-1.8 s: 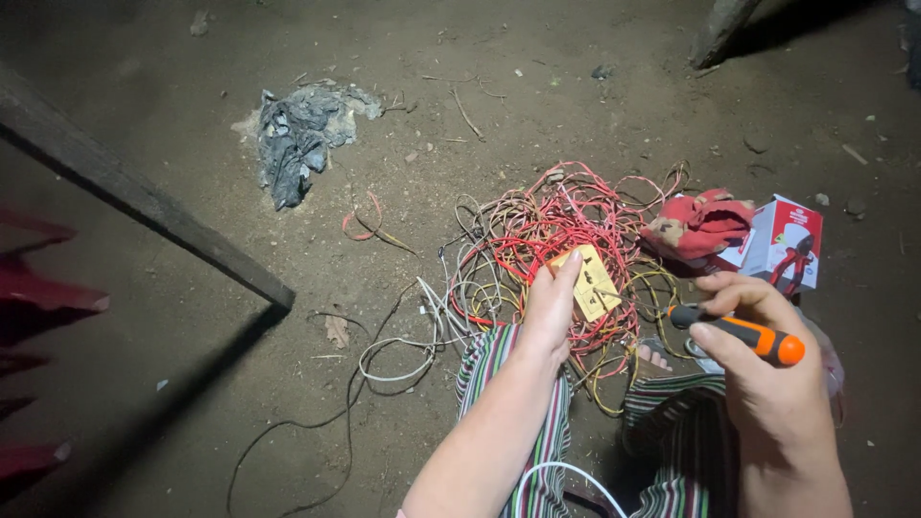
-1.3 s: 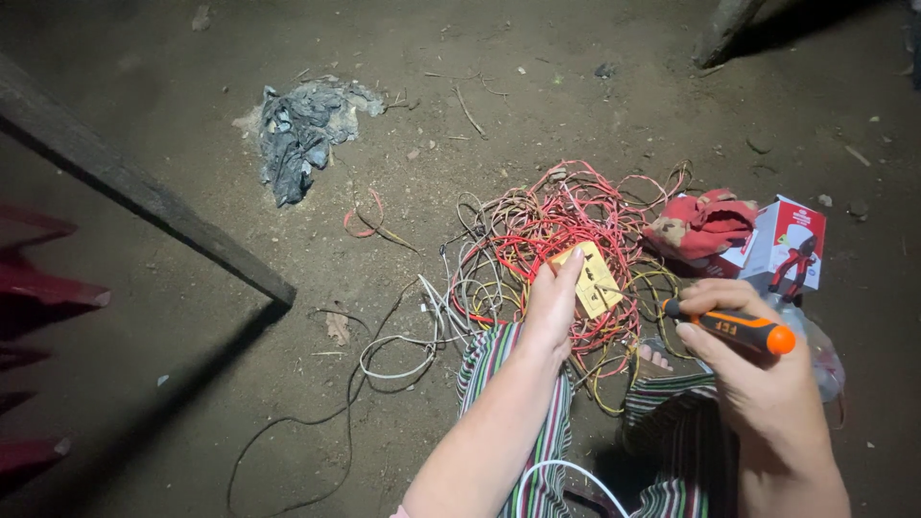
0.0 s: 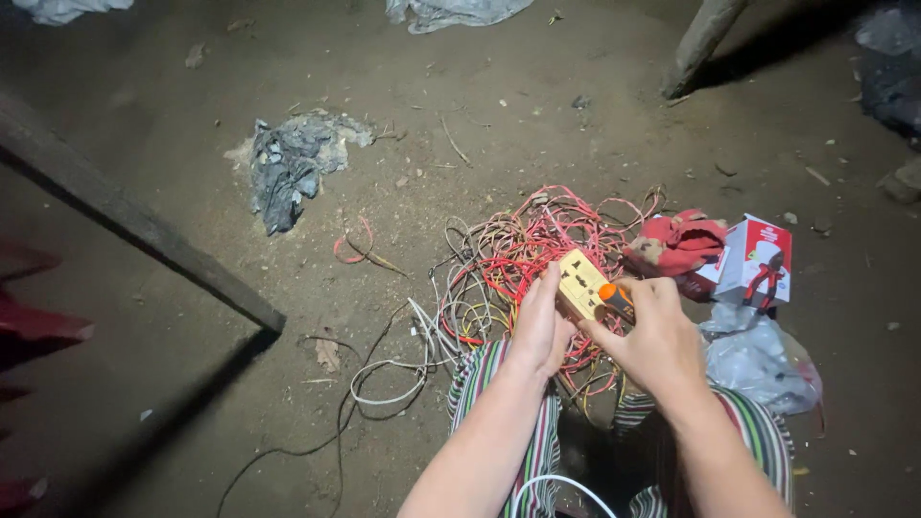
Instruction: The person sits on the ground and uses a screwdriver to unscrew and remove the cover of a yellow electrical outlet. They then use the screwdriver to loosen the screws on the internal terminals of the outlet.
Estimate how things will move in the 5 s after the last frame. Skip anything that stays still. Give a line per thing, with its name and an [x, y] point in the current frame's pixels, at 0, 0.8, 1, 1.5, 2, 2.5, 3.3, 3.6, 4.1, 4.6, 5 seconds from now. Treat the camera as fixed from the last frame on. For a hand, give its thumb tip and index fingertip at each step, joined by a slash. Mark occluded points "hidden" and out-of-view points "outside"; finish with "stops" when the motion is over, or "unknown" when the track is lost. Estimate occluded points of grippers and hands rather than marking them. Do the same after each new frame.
orange and black screwdriver: [617, 302] [644, 294] [637, 300] [754, 332] [718, 324] [703, 327] [706, 327] [707, 322] [703, 332] [700, 318] [697, 324]
yellow outlet cover: [581, 283] [600, 283] [582, 291] [568, 297] stops
left hand: [554, 263]/[569, 265] [564, 262]/[583, 264] [545, 259]/[582, 261] [511, 260]/[585, 265] [517, 261]/[584, 268] [517, 261]/[570, 271] [536, 262]/[578, 285] [534, 262]/[575, 285] [525, 258]/[569, 278] stops
right hand: [591, 331]/[620, 284] [605, 316]/[636, 289] [606, 323]/[639, 287] [801, 346]/[787, 312] [744, 331]/[739, 305] [705, 335]/[726, 308] [714, 369]/[729, 313] [721, 318]/[742, 290] [699, 355]/[755, 299] [712, 320]/[751, 296] [711, 359]/[751, 294]

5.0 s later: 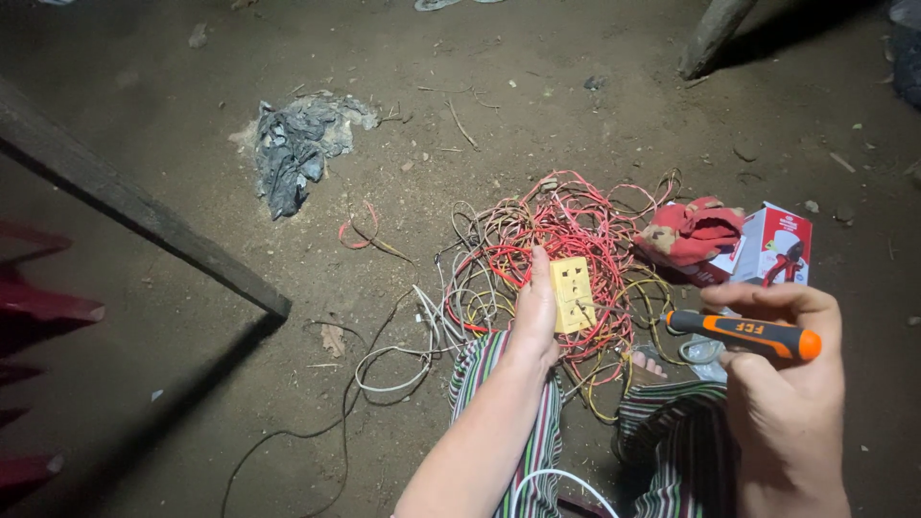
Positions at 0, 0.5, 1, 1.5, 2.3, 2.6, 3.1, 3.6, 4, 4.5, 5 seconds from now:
orange and black screwdriver: [712, 325] [718, 315] [718, 318] [719, 326] [713, 321] [713, 318] [719, 318] [710, 332] [712, 346] [719, 320] [716, 319]
right hand: [727, 363]/[773, 295] [724, 337]/[789, 292] [722, 323]/[779, 288] [722, 358]/[784, 300] [732, 323]/[766, 289] [728, 322]/[771, 294] [733, 320]/[781, 296] [717, 341]/[768, 305] [722, 378]/[752, 337] [752, 319]/[765, 300] [736, 344]/[796, 298]

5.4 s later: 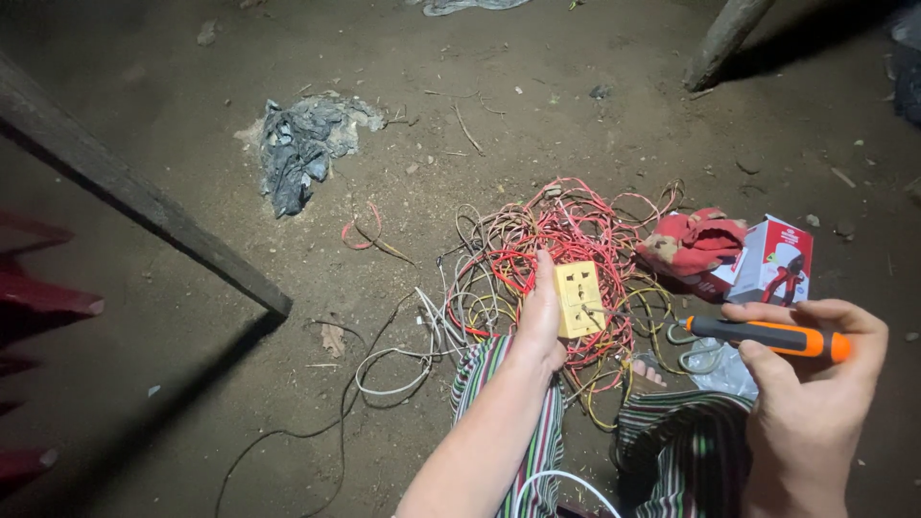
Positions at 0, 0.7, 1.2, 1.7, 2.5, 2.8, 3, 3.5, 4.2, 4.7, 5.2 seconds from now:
orange and black screwdriver: [732, 331] [734, 329] [731, 330] [732, 331] [722, 336] [724, 352] [726, 352] [726, 339] [754, 343] [740, 341] [742, 340]
left hand: [535, 254]/[580, 275] [535, 255]/[579, 275] [535, 256]/[580, 276] [535, 254]/[583, 274] [540, 256]/[584, 277] [543, 256]/[585, 279] [541, 257]/[583, 279] [539, 256]/[582, 277] [533, 252]/[593, 266] [531, 254]/[599, 262] [533, 254]/[601, 262]
right hand: [745, 359]/[814, 310] [748, 348]/[816, 311] [744, 349]/[812, 310] [745, 349]/[814, 312] [730, 349]/[801, 313] [735, 392]/[772, 339] [745, 399]/[763, 362] [737, 352]/[788, 318] [771, 354]/[834, 324] [753, 352]/[818, 336] [754, 352]/[816, 335]

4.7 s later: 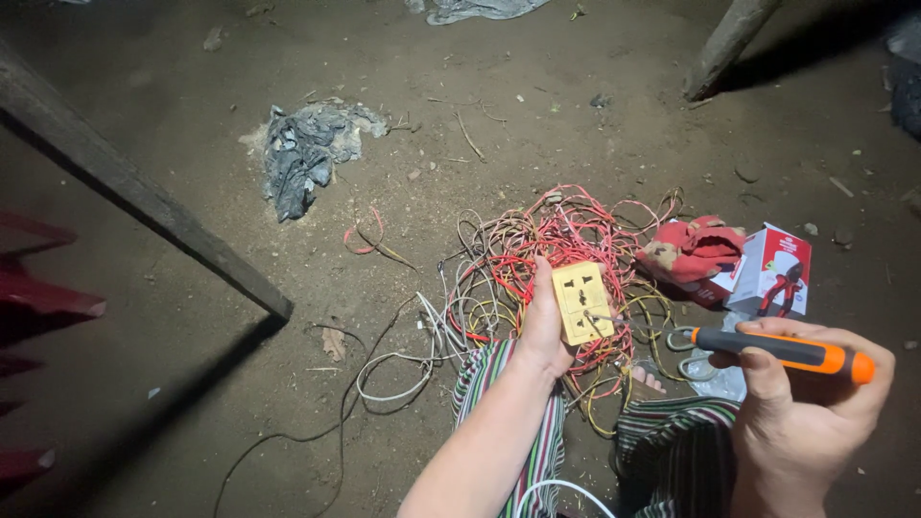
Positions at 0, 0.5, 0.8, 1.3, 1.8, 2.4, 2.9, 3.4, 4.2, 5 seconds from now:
orange and black screwdriver: [740, 344] [742, 342] [737, 341] [742, 337] [732, 342] [728, 356] [738, 336] [722, 348] [652, 319] [687, 302]
yellow outlet cover: [583, 302] [584, 301] [583, 300] [583, 300] [585, 301] [587, 305] [588, 305] [584, 303] [588, 296] [643, 262]
left hand: [532, 257]/[600, 265] [534, 257]/[601, 265] [532, 257]/[599, 265] [534, 258]/[596, 267] [538, 259]/[592, 271] [550, 262]/[588, 281] [553, 262]/[591, 284] [549, 259]/[588, 288] [543, 257]/[584, 273] [514, 264]/[586, 260]
right hand: [752, 355]/[818, 339] [753, 355]/[815, 337] [746, 355]/[817, 337] [750, 349]/[817, 336] [733, 355]/[807, 332] [747, 401]/[769, 358] [759, 344]/[792, 317] [748, 399]/[758, 352] [609, 329]/[647, 284] [641, 302]/[659, 281]

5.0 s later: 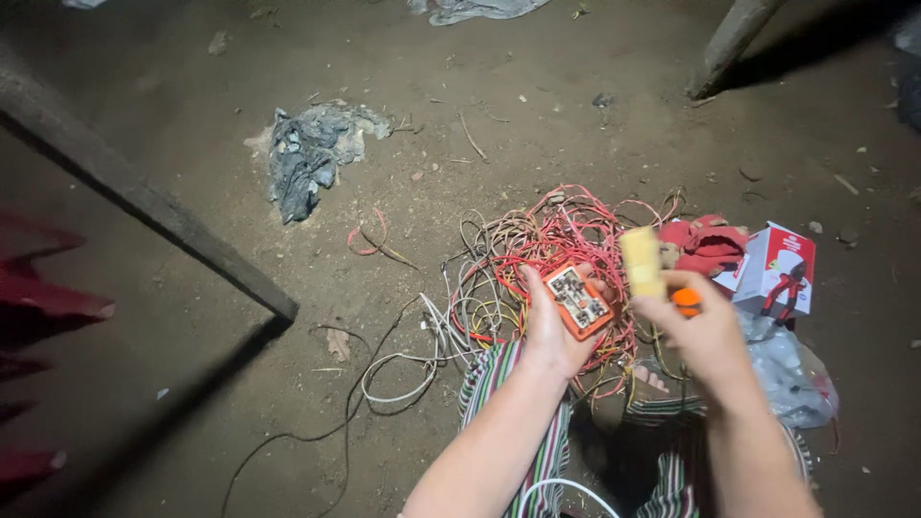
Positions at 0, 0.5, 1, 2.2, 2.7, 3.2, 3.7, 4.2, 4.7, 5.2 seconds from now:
orange and black screwdriver: [686, 304] [774, 300] [750, 347] [738, 342] [786, 281] [757, 362] [718, 336] [677, 337] [702, 314] [713, 310]
yellow outlet cover: [642, 263] [746, 273] [735, 331] [718, 325] [714, 333] stops
orange outlet base with metal terminals: [577, 301] [557, 293] [529, 283] [541, 274] [574, 289] [559, 307] [562, 305] [558, 303] [558, 306] [566, 307]
left hand: [512, 266]/[585, 262] [502, 252]/[573, 257] [477, 239]/[546, 253] [491, 232]/[560, 248] [514, 247]/[595, 251] [502, 266]/[578, 271] [509, 260]/[583, 271] [508, 260]/[581, 270] [509, 259]/[579, 272] [519, 259]/[585, 274]
right hand: [640, 304]/[659, 282] [738, 302]/[757, 294] [724, 346]/[754, 340] [728, 345]/[746, 340] [823, 283]/[801, 274] [765, 382]/[796, 347] [717, 353]/[746, 318] [657, 355]/[688, 320] [708, 341]/[724, 297] [720, 325]/[754, 294]

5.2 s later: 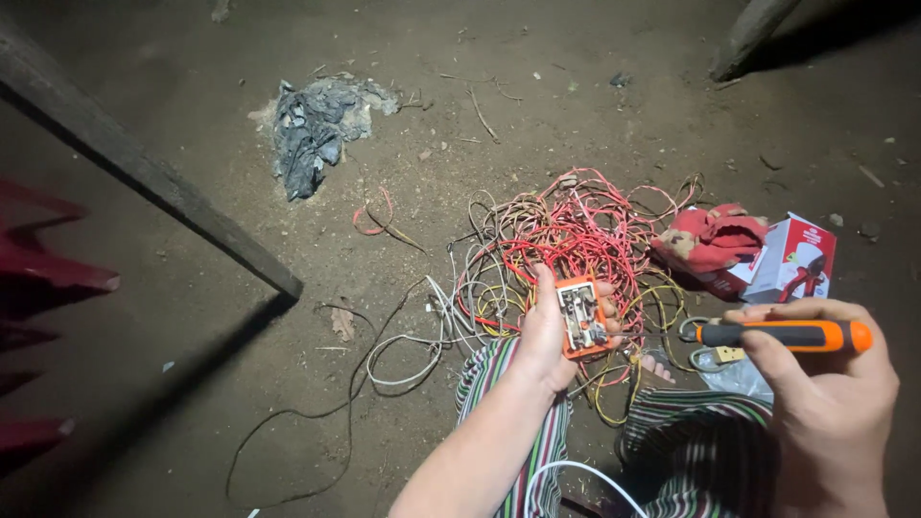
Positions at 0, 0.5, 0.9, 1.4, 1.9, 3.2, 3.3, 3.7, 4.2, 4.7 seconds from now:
orange and black screwdriver: [743, 334] [755, 357] [741, 349] [722, 356] [711, 358] [705, 399] [711, 397] [812, 448] [642, 338] [644, 324]
left hand: [533, 264]/[603, 283] [526, 261]/[597, 282] [527, 260]/[602, 283] [531, 261]/[601, 282] [532, 262]/[600, 281] [537, 265]/[607, 284] [541, 267]/[609, 286] [550, 261]/[609, 284] [545, 264]/[626, 292] [539, 261]/[622, 292]
right hand: [749, 350]/[789, 320] [784, 383]/[839, 330] [750, 372]/[806, 328] [720, 384]/[772, 339] [708, 390]/[762, 341] [697, 418]/[736, 383] [695, 427]/[730, 390] [791, 462]/[790, 418] [614, 341]/[619, 316] [614, 317]/[614, 316]

